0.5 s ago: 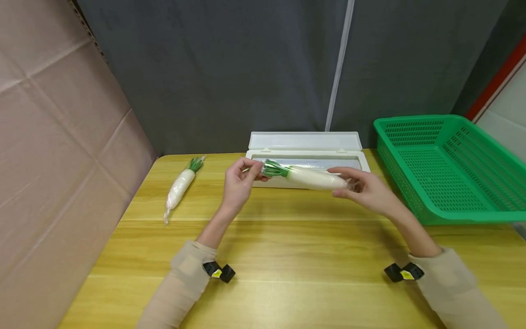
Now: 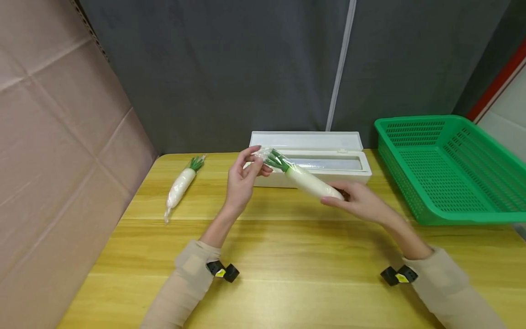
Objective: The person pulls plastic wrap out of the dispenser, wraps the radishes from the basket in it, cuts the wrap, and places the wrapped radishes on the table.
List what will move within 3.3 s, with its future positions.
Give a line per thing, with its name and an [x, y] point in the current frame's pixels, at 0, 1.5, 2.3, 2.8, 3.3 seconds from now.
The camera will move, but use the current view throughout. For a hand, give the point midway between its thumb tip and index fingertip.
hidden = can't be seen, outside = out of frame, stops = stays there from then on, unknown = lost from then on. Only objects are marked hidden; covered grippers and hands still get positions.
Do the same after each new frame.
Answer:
plastic-wrapped white radish: [306, 180] [288, 159] [265, 154] [248, 153] hidden
left hand: [262, 154] [288, 155] [265, 148] [248, 147] unknown
right hand: [323, 200] [296, 188] [302, 186] [312, 183] unknown

